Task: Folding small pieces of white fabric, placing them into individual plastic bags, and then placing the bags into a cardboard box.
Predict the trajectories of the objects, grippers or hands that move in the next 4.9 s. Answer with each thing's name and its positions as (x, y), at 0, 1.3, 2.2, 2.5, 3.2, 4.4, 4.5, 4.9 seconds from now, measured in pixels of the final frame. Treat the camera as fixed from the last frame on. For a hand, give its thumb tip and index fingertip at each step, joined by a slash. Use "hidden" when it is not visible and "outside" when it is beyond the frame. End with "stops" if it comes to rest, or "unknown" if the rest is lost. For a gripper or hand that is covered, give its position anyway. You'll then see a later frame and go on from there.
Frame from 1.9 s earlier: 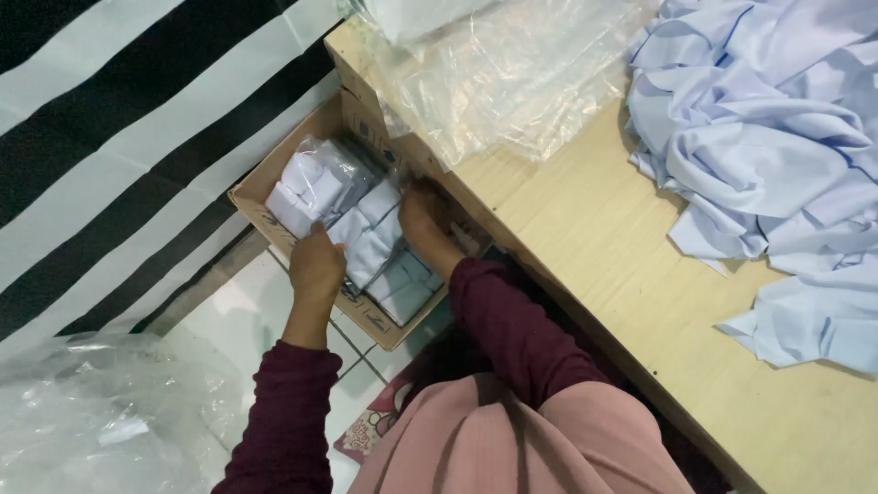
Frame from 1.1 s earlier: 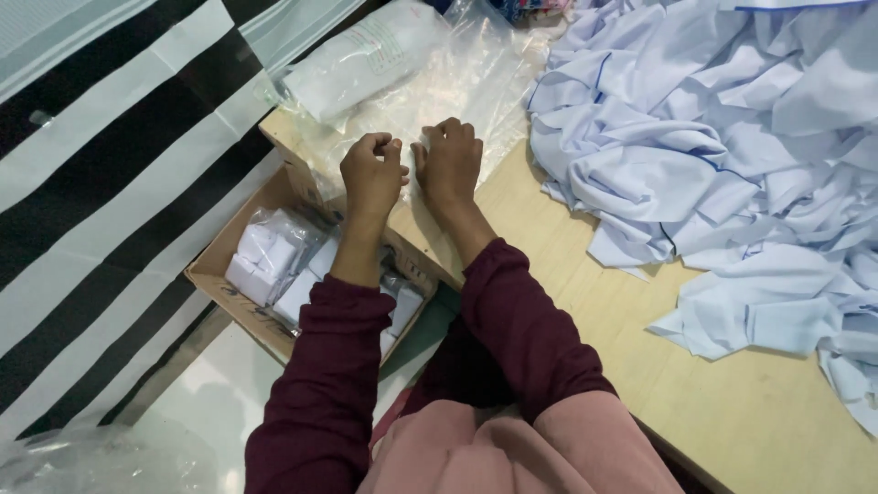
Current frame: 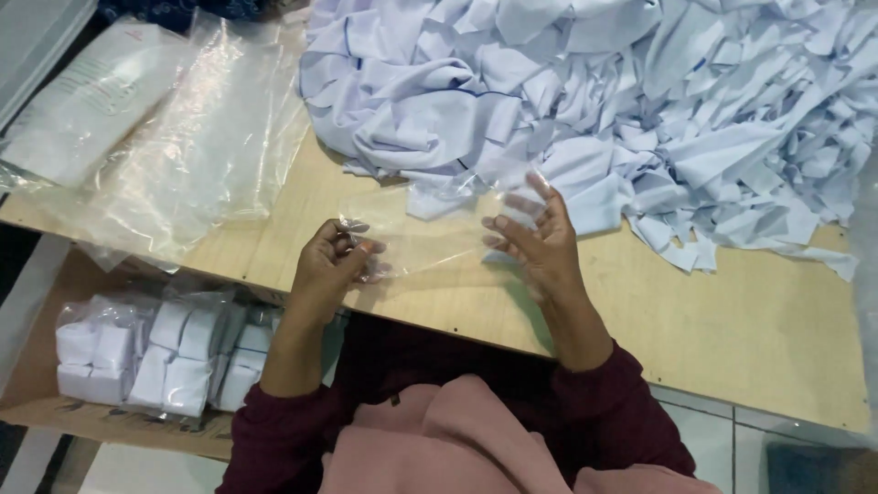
small clear plastic bag: (439, 229) (307, 236) stops
white fabric piece with blue edge line: hidden (537, 32) (521, 187) (527, 194) (510, 207) (652, 254) (651, 281) (589, 283)
left hand: (373, 246)/(363, 233) (470, 160)/(466, 137) (512, 218)/(506, 176) (496, 175)/(489, 173) (480, 159)/(477, 145) (470, 248)/(512, 209) (454, 240)/(501, 202) (443, 218)/(450, 193)
right hand: (499, 221)/(535, 175) (536, 79)/(544, 77) (548, 198)/(539, 195) (600, 168)/(587, 178) (535, 238)/(540, 237) unknown

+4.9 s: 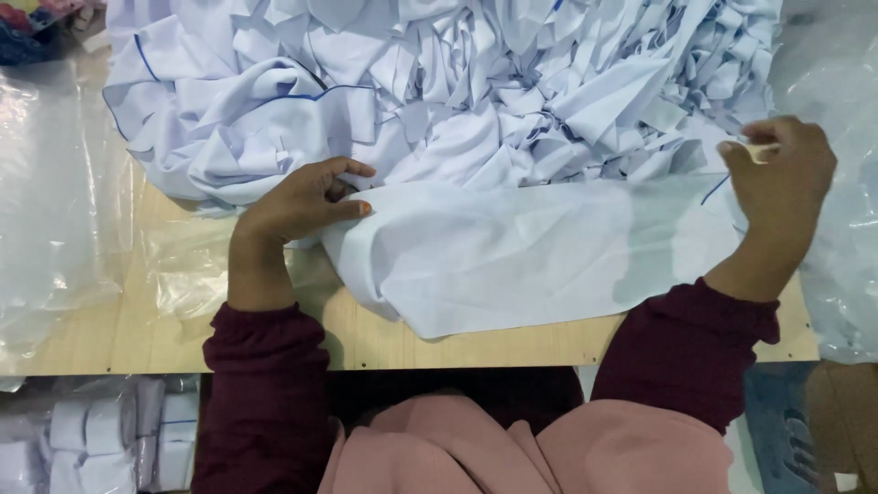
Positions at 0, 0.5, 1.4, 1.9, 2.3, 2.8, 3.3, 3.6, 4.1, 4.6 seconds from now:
white fabric piece with blue edge line: (535, 254) (532, 256) (519, 262) (504, 246) (490, 245) (428, 249) (421, 253) (427, 250) (424, 248) (437, 256)
left hand: (367, 211)/(373, 181) (326, 252)/(327, 214) (278, 279)/(261, 246) (324, 282)/(339, 258) (422, 280)/(431, 258) (379, 248)/(415, 258) (370, 236)/(360, 242) (326, 231)/(323, 238) (295, 214)/(290, 219) (338, 249)/(319, 227)
right hand: (724, 147)/(743, 134) (493, 234)/(491, 217) (454, 245)/(453, 229) (710, 220)/(730, 205) (702, 225)/(730, 209) (501, 246)/(500, 225) (534, 245)/(545, 247) (540, 237)/(557, 237) (527, 243)/(541, 245) (558, 248)/(574, 230)

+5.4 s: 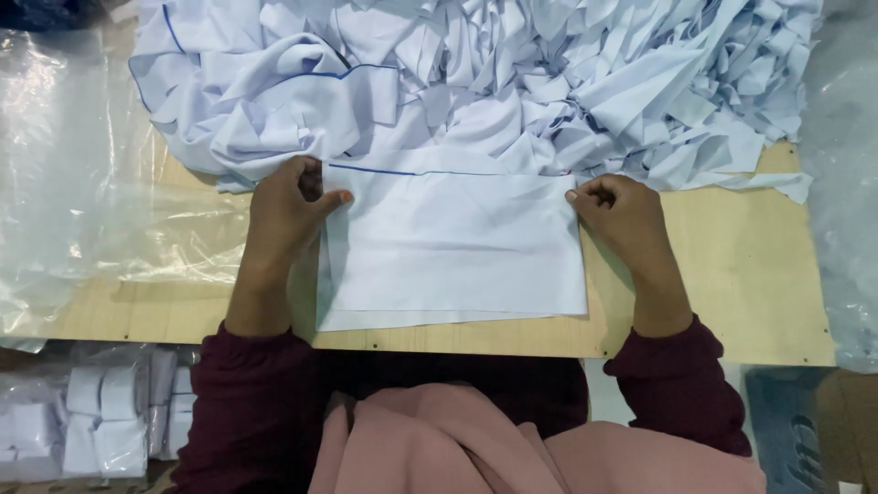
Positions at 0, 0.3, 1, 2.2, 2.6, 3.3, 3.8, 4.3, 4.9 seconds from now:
white fabric piece with blue edge line: (453, 244) (452, 245) (457, 271) (460, 272) (462, 248) (458, 247) (461, 230) (490, 265) (491, 262)
left hand: (345, 194)/(321, 174) (332, 200)/(323, 191) (319, 247)/(330, 255) (339, 307)/(346, 307) (341, 262)/(339, 253) (336, 276)/(341, 275) (338, 222)/(335, 219) (366, 257)/(359, 262) (498, 309)/(507, 273)
right hand: (576, 201)/(577, 196) (578, 207)/(586, 201) (598, 231)/(585, 234) (574, 308)/(574, 299) (577, 252)/(587, 238) (575, 265)/(576, 264) (574, 210)/(575, 202) (610, 253)/(617, 239) (606, 252)/(612, 247)

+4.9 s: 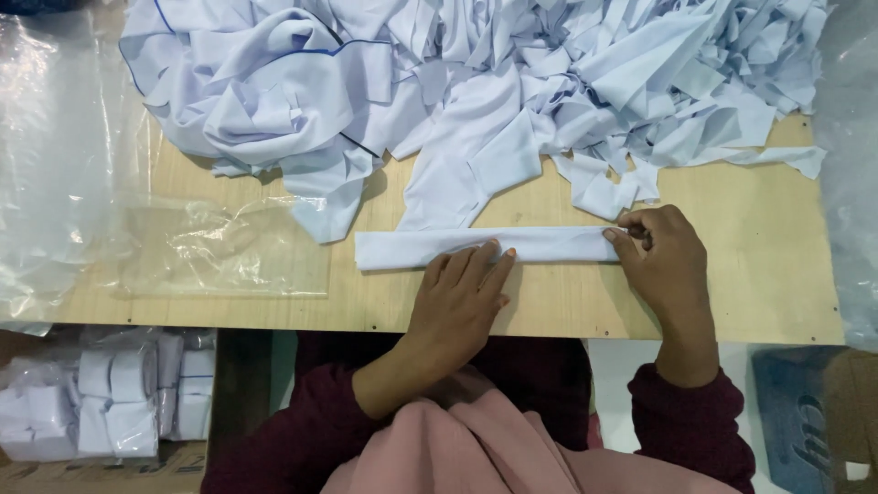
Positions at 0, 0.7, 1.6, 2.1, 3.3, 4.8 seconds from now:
white fabric piece with blue edge line: (494, 244) (489, 241) (388, 255) (427, 248) (454, 280) (435, 250)
left hand: (501, 291)/(510, 255) (522, 290)/(513, 234) (487, 311)/(484, 301) (408, 263)/(409, 254) (429, 278)/(447, 270) (423, 291)/(424, 276)
right hand: (612, 233)/(619, 227) (590, 221)/(603, 207) (361, 235)/(363, 226) (404, 199)/(391, 197) (488, 345)/(482, 329) (424, 228)/(431, 218)

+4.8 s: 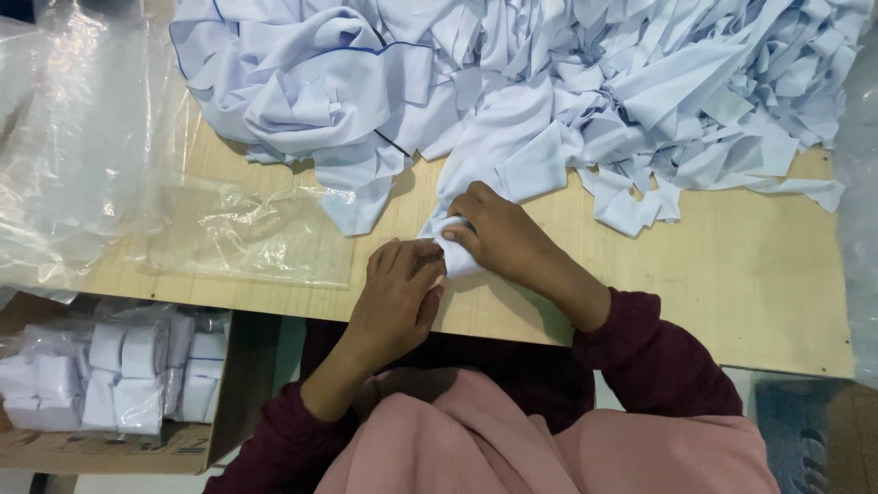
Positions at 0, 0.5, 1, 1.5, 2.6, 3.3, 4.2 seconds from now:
small clear plastic bag: (250, 231) (250, 231) (250, 231) (250, 231) (379, 183) (489, 154) (485, 152)
white fabric piece with blue edge line: (456, 250) (453, 250) (459, 211) (464, 211) (612, 91) (549, 81) (569, 94)
left hand: (441, 289)/(442, 275) (470, 270)/(432, 250) (481, 247)/(428, 201) (461, 219)/(467, 194) (498, 155)/(493, 133) (484, 103)/(487, 91) (493, 129)/(484, 94)
right hand: (447, 227)/(453, 219) (447, 232)/(459, 220) (466, 190)/(468, 178) (482, 207)/(472, 164) (644, 97)/(649, 78) (578, 75)/(580, 57) (599, 90)/(600, 72)

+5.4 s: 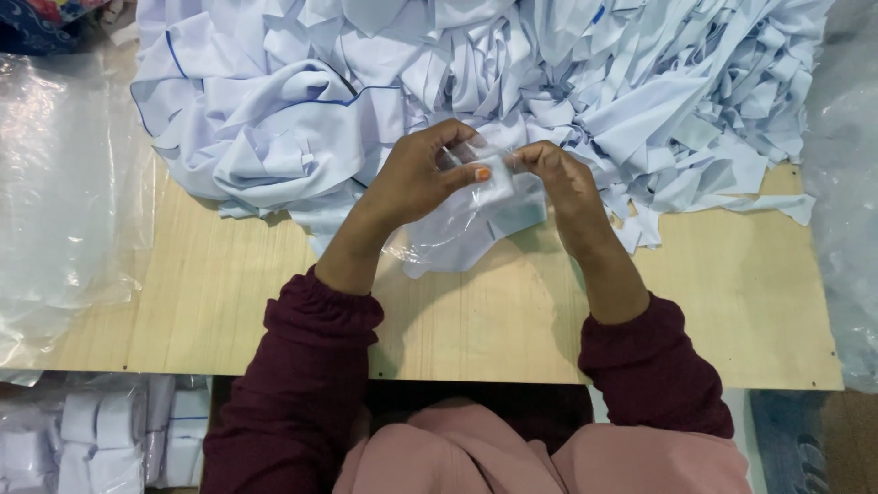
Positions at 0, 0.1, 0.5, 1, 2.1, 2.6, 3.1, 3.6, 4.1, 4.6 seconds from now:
small clear plastic bag: (453, 213) (457, 207) (454, 212) (455, 218) (470, 215) (488, 200) (501, 192) (505, 190) (514, 161) (515, 130)
white fabric piece with blue edge line: (494, 174) (493, 166) (492, 174) (485, 190) (486, 200) (477, 209) (480, 216) (482, 222) (493, 170) (464, 145)
left hand: (488, 169)/(480, 147) (490, 163)/(477, 138) (479, 174)/(474, 177) (474, 196)/(460, 181) (492, 199)/(487, 182) (493, 181)/(481, 158) (482, 203)/(479, 195) (483, 204)/(486, 194) (484, 164)/(470, 135) (450, 133)/(440, 108)
right hand: (548, 150)/(511, 163) (489, 193)/(510, 161) (511, 176)/(521, 161) (506, 187)/(518, 173) (511, 186)/(520, 181) (500, 202)/(508, 199) (493, 215)/(498, 201) (489, 214)/(495, 208) (524, 152)/(527, 152) (644, 102)/(681, 80)

